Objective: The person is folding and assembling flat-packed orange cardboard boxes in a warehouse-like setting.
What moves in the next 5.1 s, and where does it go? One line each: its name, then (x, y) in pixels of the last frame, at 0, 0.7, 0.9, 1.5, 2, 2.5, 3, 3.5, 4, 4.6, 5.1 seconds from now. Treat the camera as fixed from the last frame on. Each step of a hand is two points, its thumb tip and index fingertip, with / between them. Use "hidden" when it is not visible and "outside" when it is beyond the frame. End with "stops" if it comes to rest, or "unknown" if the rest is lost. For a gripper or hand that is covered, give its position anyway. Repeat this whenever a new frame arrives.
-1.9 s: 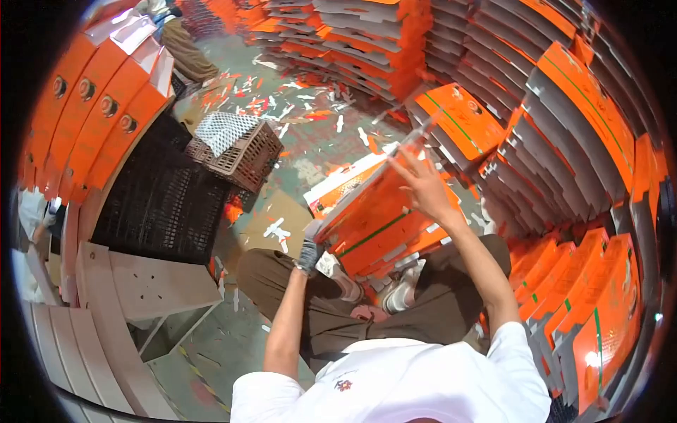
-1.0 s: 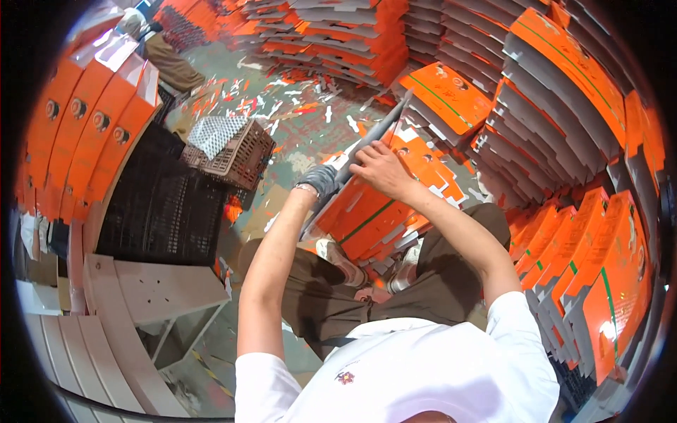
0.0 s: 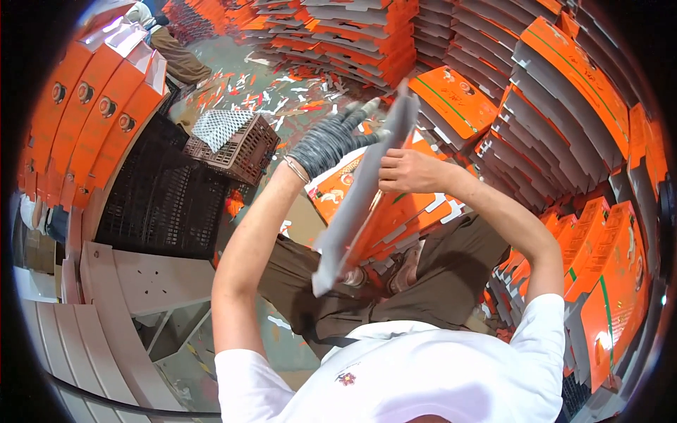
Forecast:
orange cardboard box with green stripe: (365, 190) (362, 185) (371, 195) (368, 196) (362, 196) (369, 200) (365, 209) (372, 205) (368, 205) (374, 209) (354, 153)
left hand: (352, 141)/(388, 134) (355, 190)/(350, 177) (385, 179)/(376, 179) (390, 179)/(387, 176) (393, 179)/(404, 164) (308, 193)/(299, 178) (317, 220)/(325, 196) (323, 219)/(314, 191) (313, 204)/(310, 180) (354, 232)/(358, 182) (281, 181)/(291, 163)
right hand: (393, 185)/(391, 182) (462, 160)/(449, 154) (460, 166)/(446, 156) (438, 175)/(444, 156) (435, 175)/(435, 156) (441, 180)/(434, 167) (436, 207)/(420, 180) (411, 203)/(405, 181) (401, 186)/(399, 169) (409, 177)/(409, 170) (437, 174)/(428, 164)

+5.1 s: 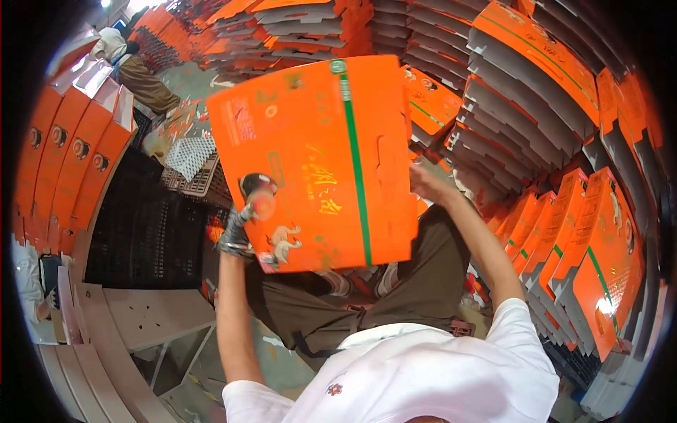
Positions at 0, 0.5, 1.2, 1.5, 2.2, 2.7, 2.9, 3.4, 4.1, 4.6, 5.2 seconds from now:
orange cardboard box with green stripe: (315, 166) (354, 77) (384, 69) (393, 89) stops
orange cardboard box with green stripe: (342, 173) (342, 173) (336, 176) (327, 156) (315, 200) (281, 193) (309, 195) (291, 214) (315, 185) (331, 194) (306, 201)
left hand: (251, 204)/(259, 184) (309, 234)/(315, 234) (324, 273)/(320, 278) (316, 267)/(299, 262) (285, 256)/(288, 247) (315, 259)/(309, 254) (329, 262)/(318, 248) (302, 206)/(295, 185) (267, 214)/(259, 202) (299, 227)/(294, 210) (310, 202)/(302, 191)
right hand: (404, 174)/(394, 165) (391, 103)/(377, 87) (416, 125)/(413, 111) (400, 138)/(397, 120) (417, 164)/(413, 158) (346, 137)/(338, 95) (332, 156)/(312, 138) (328, 196)/(295, 177) (345, 182)/(352, 169) (363, 196)/(363, 192) (422, 145)/(412, 138)

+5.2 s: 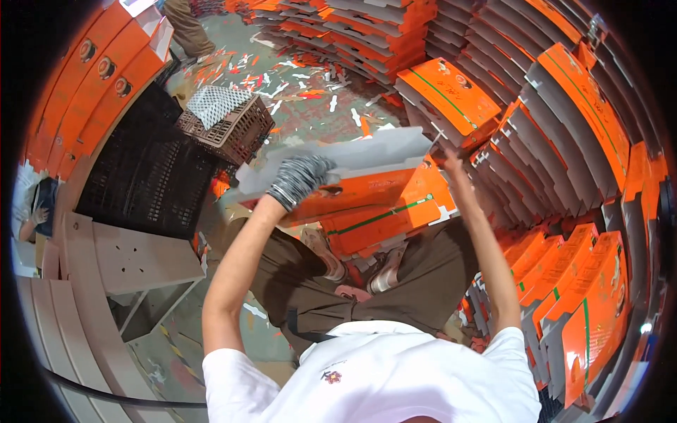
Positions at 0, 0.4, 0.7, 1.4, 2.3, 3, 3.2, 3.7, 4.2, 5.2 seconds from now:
orange cardboard box with green stripe: (341, 180) (343, 198) (336, 201) (329, 197) (353, 207) (347, 204) (345, 199) (351, 206) (331, 165) (399, 78)
orange cardboard box with green stripe: (381, 206) (381, 206) (381, 206) (381, 206) (381, 206) (381, 206) (381, 206) (381, 206) (381, 206) (376, 182)
left hand: (336, 182)/(331, 169) (365, 179)/(350, 181) (362, 188)/(354, 188) (251, 168)/(262, 162) (306, 216)/(303, 188) (300, 208)/(290, 180) (299, 201)/(288, 177) (304, 204)/(292, 184) (295, 183)/(273, 140) (334, 207)/(320, 202)
right hand: (458, 157)/(448, 148) (425, 169)/(421, 155) (420, 166)/(415, 152) (413, 173)/(412, 158) (405, 199)/(394, 173) (394, 193)/(390, 167) (390, 187)/(388, 165) (389, 187)/(388, 172) (441, 141)/(445, 126) (461, 106)/(453, 83)

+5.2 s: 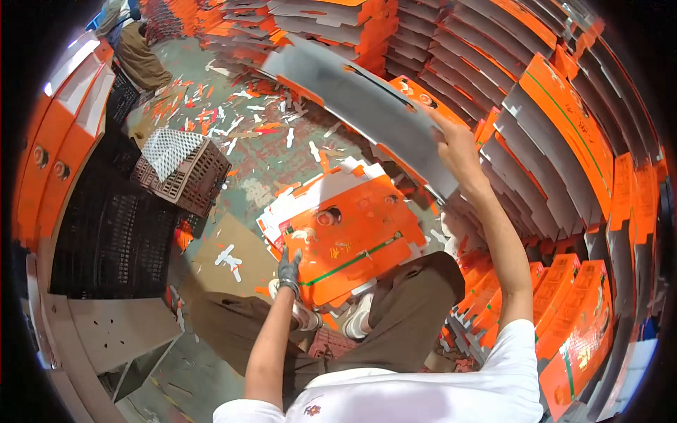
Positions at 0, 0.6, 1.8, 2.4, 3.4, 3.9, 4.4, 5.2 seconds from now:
orange cardboard box with green stripe: (365, 111) (420, 110) (430, 131) stops
orange cardboard box with green stripe: (344, 233) (342, 239) (341, 229) (326, 256) (342, 240) (336, 244) (308, 219) (324, 241)
left hand: (304, 251)/(289, 245) (317, 300)/(315, 305) (307, 301)/(303, 289) (238, 243)/(258, 235) (265, 240)/(261, 227) (285, 257)/(294, 227) (291, 232)/(282, 213) (348, 229)/(341, 224)
right hand: (437, 144)/(428, 116) (434, 156)/(433, 133) (342, 162)/(342, 128) (334, 254)/(309, 243) (355, 253)/(365, 246) (348, 269)/(350, 265) (454, 205)/(436, 186) (392, 225)/(409, 191)

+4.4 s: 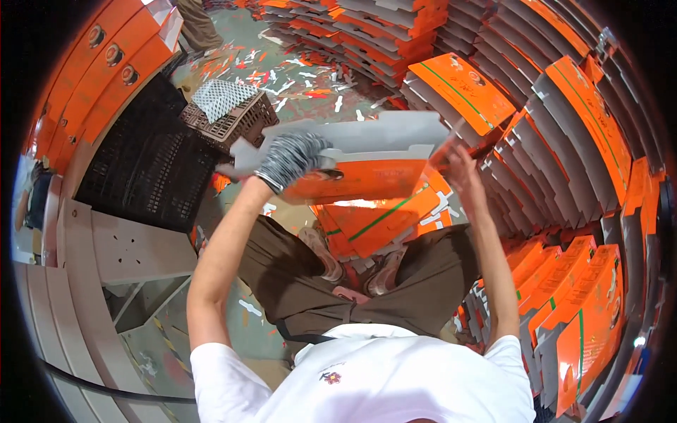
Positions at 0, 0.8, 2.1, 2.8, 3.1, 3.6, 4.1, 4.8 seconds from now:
orange cardboard box with green stripe: (344, 164) (352, 193) (354, 201) (361, 200) (361, 206) (367, 217) stops
left hand: (331, 162)/(325, 148) (378, 178)/(372, 177) (286, 175)/(280, 171) (281, 192)/(268, 175) (289, 193)/(286, 183) (312, 227)/(315, 199) (319, 226)/(306, 197) (323, 223)/(316, 180)
right hand: (475, 160)/(459, 147) (418, 181)/(435, 154) (431, 184)/(438, 163) (430, 172)/(421, 159) (421, 192)/(414, 178) (430, 209)/(418, 184) (402, 212)/(399, 189) (405, 194)/(398, 184)

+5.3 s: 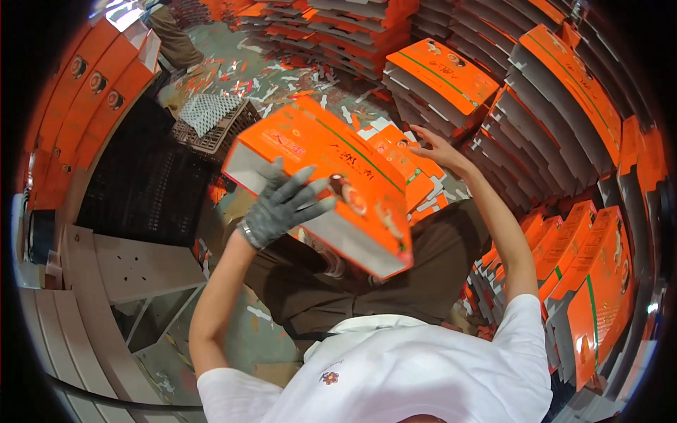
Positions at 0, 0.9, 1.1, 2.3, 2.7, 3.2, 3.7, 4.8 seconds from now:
orange cardboard box with green stripe: (323, 182) (365, 88) (410, 53) (444, 64) stops
orange cardboard box with green stripe: (404, 169) (404, 169) (371, 171) (378, 177) (361, 168) (331, 173) (334, 177) (320, 170)
left hand: (301, 207)/(330, 200) (298, 189)/(297, 177) (325, 227)/(326, 229) (342, 244)/(339, 247) (284, 203)/(299, 199) (262, 162)/(277, 150) (302, 152)/(316, 148) (326, 153)/(314, 154)
right hand: (413, 146)/(413, 129) (420, 111)/(409, 105) (436, 90)/(430, 86) (413, 202)/(415, 202) (412, 190)/(409, 184) (413, 187)/(403, 181) (406, 188)/(395, 185) (327, 215)/(307, 195)

